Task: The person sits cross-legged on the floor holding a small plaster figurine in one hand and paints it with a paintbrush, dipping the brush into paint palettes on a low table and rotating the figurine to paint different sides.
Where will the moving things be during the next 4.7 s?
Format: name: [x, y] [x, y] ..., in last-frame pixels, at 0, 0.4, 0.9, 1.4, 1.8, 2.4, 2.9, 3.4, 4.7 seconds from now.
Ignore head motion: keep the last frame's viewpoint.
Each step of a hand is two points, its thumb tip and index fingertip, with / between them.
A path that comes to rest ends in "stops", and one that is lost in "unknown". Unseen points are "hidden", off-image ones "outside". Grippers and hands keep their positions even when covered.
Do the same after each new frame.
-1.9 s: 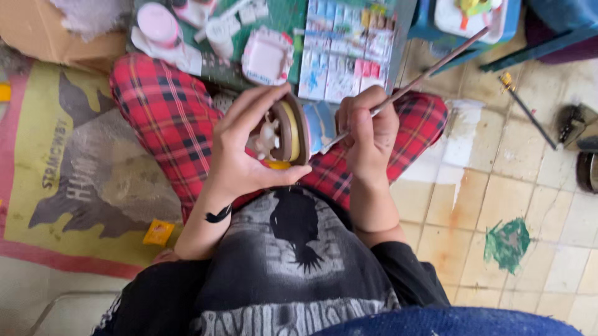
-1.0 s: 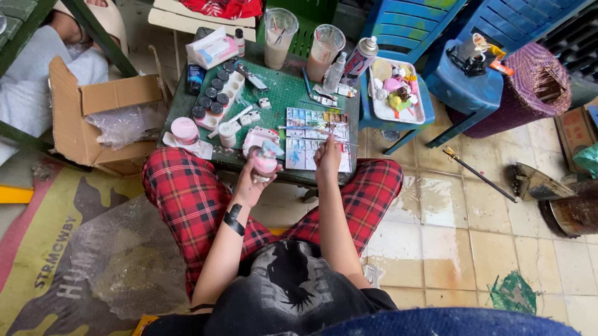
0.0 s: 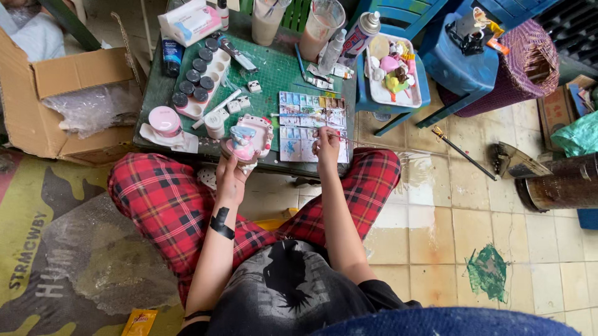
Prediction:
pink and blue plaster figurine with brown base: [243, 146] [237, 113] [224, 128] [214, 128] [224, 129] [226, 130] [238, 132] [250, 132] [299, 187]
long brown paintbrush: [340, 137] [369, 83] [342, 20] [393, 54] [323, 112] [317, 109] [318, 110] [325, 107] [377, 146]
left hand: [233, 152]/[234, 136] [233, 127]/[233, 108] [229, 143]/[207, 119] [220, 143]/[198, 123] [232, 145]/[204, 120] [234, 147]/[205, 122] [253, 148]/[215, 118] [263, 148]/[234, 115] [291, 214]/[302, 169]
right hand: [324, 120]/[320, 125] [362, 69]/[359, 72] outside/[338, 10] [390, 44]/[387, 42] [314, 109]/[317, 109] [306, 104]/[310, 105] [306, 103]/[308, 105] [316, 99]/[313, 98] [331, 167]/[332, 174]

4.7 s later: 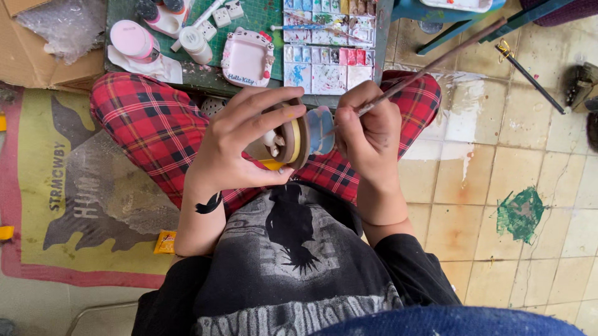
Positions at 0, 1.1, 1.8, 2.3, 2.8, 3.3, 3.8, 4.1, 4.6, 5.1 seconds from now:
pink and blue plaster figurine with brown base: [299, 133] [297, 138] [293, 135] [293, 132] [293, 131] [280, 120] [233, 78] [217, 74] [231, 75] [262, 68]
long brown paintbrush: [416, 76] [409, 82] [405, 77] [407, 77] [405, 78] [431, 84] [378, 30] outside outside outside
left hand: [290, 165]/[300, 110] [288, 170]/[302, 111] [285, 167]/[298, 109] [285, 162]/[297, 108] [283, 163]/[297, 107] [280, 153]/[272, 88] [207, 95]/[228, 63] [185, 88]/[227, 74] [190, 83]/[234, 65] [279, 94]/[230, 25]
right hand: [344, 106]/[346, 116] [327, 113]/[332, 119] [328, 98]/[332, 106] [330, 94]/[334, 100] [328, 100]/[330, 109] [412, 80]/[396, 89] [364, 15]/[355, 18] outside outside outside

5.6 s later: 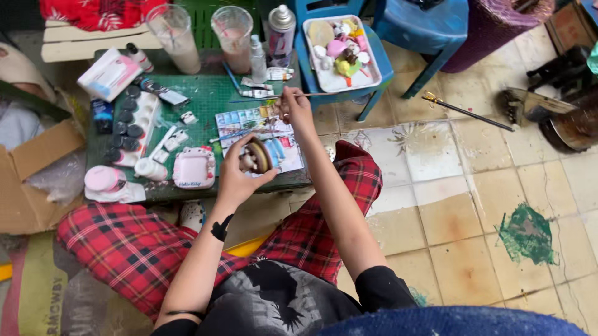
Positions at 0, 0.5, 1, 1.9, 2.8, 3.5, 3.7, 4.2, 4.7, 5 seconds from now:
pink and blue plaster figurine with brown base: [261, 156] [231, 168] [208, 170] [223, 199] stops
long brown paintbrush: [299, 95] [286, 136] [314, 127] [321, 207] [318, 223] [319, 223] [319, 222] [318, 221] [318, 223] [317, 218]
left hand: [271, 169]/[249, 136] [225, 171]/[226, 162] [222, 190]/[181, 155] [244, 220]/[196, 185] [244, 222]/[199, 187] [245, 219]/[199, 186] [245, 220]/[199, 185] [244, 221]/[197, 187] [246, 221]/[200, 186] [246, 221]/[202, 186]
right hand: [285, 83]/[282, 92] [275, 125]/[268, 127] [294, 125]/[290, 129] [275, 210]/[285, 191] [262, 208]/[273, 196] [263, 204]/[271, 195] [261, 204]/[268, 197] [259, 203]/[266, 197] [261, 205]/[269, 196] [263, 204]/[272, 194]

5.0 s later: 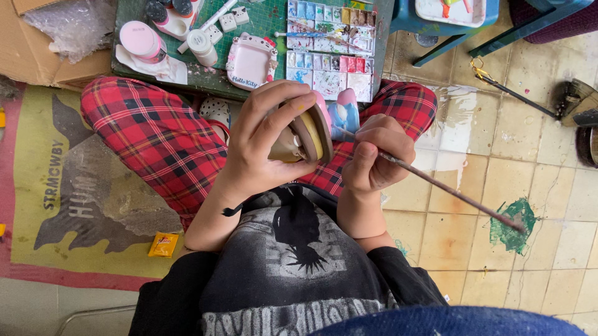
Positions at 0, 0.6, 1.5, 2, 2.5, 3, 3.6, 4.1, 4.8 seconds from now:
pink and blue plaster figurine with brown base: [320, 123] [322, 128] [323, 129] [322, 128] [320, 126] [321, 126] [311, 116] [183, 89] [233, 66]
long brown paintbrush: [432, 180] [417, 208] [418, 205] [420, 205] [423, 199] [420, 204] [443, 166] [374, 4] outside
left hand: [323, 153]/[311, 100] [314, 150]/[320, 141] [315, 148]/[324, 142] [315, 150]/[323, 142] [312, 149]/[319, 137] [318, 152]/[320, 135] [315, 143]/[296, 105] [176, 129]/[191, 74] [190, 73]/[225, 48]
right hand: [368, 144]/[372, 133] [370, 180]/[372, 160] [366, 173]/[367, 154] [365, 171]/[368, 153] [369, 168]/[371, 151] [366, 170]/[367, 152] [402, 146]/[392, 138] outside outside

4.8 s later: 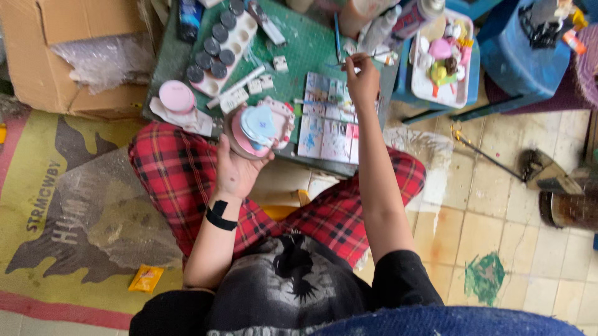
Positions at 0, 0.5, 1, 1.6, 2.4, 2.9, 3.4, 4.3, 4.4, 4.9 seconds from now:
pink and blue plaster figurine with brown base: [254, 130] [256, 140] [240, 143] [227, 138] [276, 148] [308, 184] [309, 199] stops
long brown paintbrush: [366, 58] outside [369, 53] [344, 108] [372, 107] [407, 203] [378, 251] [377, 252] [377, 252] [378, 247]
left hand: [219, 135]/[247, 112] [225, 143]/[249, 121] [224, 158]/[224, 121] [221, 158]/[210, 116] [288, 171]/[263, 129] [314, 204]/[305, 183] [319, 211]/[295, 196] [328, 219]/[300, 214] [326, 218]/[299, 213] [327, 214]/[303, 207]
right hand: [347, 51]/[350, 53] outside [426, 14]/[434, 16] [338, 104]/[341, 102] [368, 99]/[369, 95] [395, 173]/[401, 170] [350, 233]/[356, 218] [341, 229]/[354, 217] [340, 229]/[353, 217] [342, 222]/[353, 212]

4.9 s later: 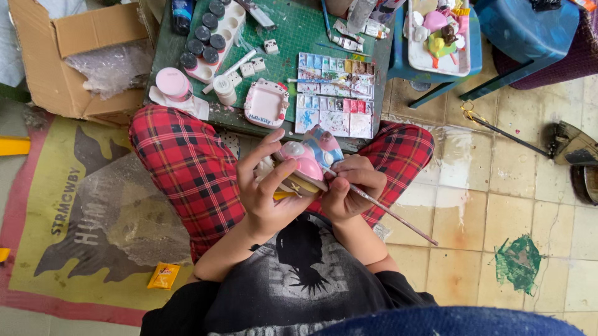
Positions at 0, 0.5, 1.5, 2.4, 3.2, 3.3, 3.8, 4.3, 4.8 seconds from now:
pink and blue plaster figurine with brown base: [305, 161] [305, 165] [303, 168] [303, 167] [283, 145] [282, 144] [279, 131] [272, 122] [293, 132]
long brown paintbrush: [380, 205] [377, 212] [372, 225] [373, 227] [405, 191] [401, 189] [383, 162] [414, 154] [426, 155]
left hand: [324, 178]/[292, 162] [325, 183]/[292, 168] [321, 185]/[289, 173] [324, 185]/[290, 172] [310, 172]/[255, 129] [307, 172]/[255, 123] [262, 147]/[268, 116] [237, 127]/[279, 112] [265, 141]/[298, 124]
right hand: [339, 182]/[351, 174] [334, 185]/[349, 178] [327, 194]/[343, 187] [329, 194]/[346, 186] [376, 171]/[379, 168] [372, 170]/[374, 168] [359, 152]/[360, 152] [409, 144]/[398, 143] [423, 143]/[411, 143]

